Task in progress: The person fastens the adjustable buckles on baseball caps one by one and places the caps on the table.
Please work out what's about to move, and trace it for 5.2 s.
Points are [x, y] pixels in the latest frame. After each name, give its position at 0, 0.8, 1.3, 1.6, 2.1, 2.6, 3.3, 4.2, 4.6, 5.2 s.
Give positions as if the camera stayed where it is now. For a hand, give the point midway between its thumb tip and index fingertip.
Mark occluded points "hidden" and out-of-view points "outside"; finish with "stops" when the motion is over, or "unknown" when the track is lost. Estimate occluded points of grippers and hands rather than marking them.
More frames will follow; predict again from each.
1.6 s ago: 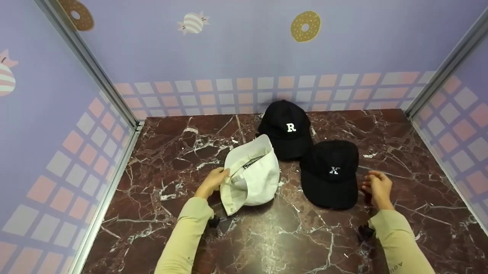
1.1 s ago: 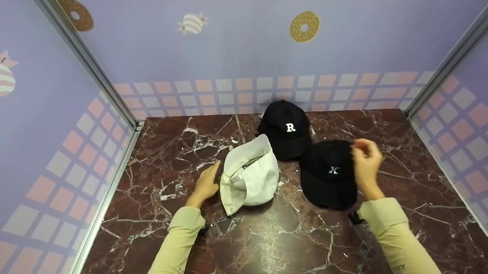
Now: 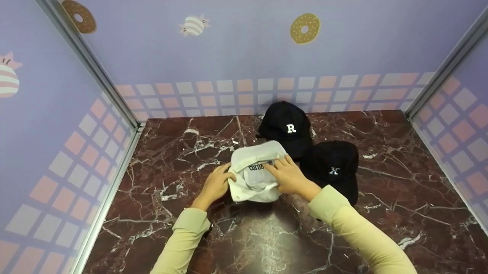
white COLORADO baseball cap: [255, 173] [263, 179] [265, 182] [266, 183] [271, 183] [273, 186] stops
left hand: [228, 176] [231, 165] [232, 168] [231, 170] [241, 176] [254, 183] [255, 179] [259, 181] stops
right hand: [269, 173] [284, 193] [284, 192] [289, 184] [298, 174] [295, 174] [294, 170] [287, 182] [287, 174] [287, 166]

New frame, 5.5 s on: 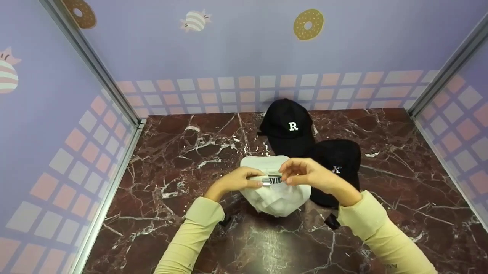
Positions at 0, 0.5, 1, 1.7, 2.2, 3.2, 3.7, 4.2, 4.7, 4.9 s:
right hand: [280, 175] [270, 196] [271, 195] [282, 176] [287, 175] [286, 178] [285, 178] [281, 181] [273, 184] [272, 184]

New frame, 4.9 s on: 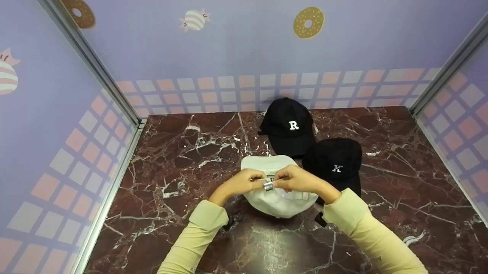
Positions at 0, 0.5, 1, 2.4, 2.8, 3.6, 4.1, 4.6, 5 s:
left hand: [263, 181] [262, 180] [263, 180] [263, 180] [266, 180] [266, 181] [267, 182] [267, 191] [266, 190]
right hand: [272, 184] [282, 177] [278, 183] [283, 182] [276, 184] [281, 181] [279, 180] [286, 182] [289, 182]

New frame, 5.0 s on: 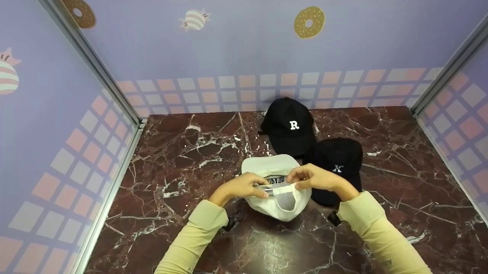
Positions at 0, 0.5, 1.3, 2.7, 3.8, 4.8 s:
white COLORADO baseball cap: [276, 187] [276, 187] [275, 187] [276, 182] [273, 199] [273, 200]
left hand: [266, 190] [263, 189] [243, 189] [240, 152] [242, 169] [249, 168]
right hand: [289, 182] [291, 181] [301, 183] [300, 154] [296, 161] [286, 164]

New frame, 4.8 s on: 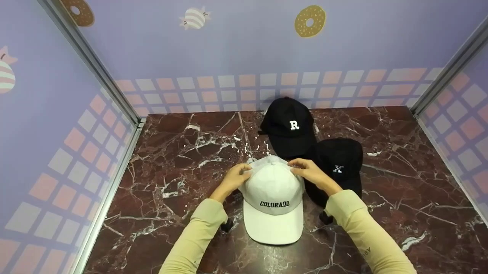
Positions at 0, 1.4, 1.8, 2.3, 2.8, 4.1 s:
white COLORADO baseball cap: [273, 200] [277, 209] stops
right hand: [286, 164] [283, 171] [284, 171] [285, 167] [296, 173] [289, 173]

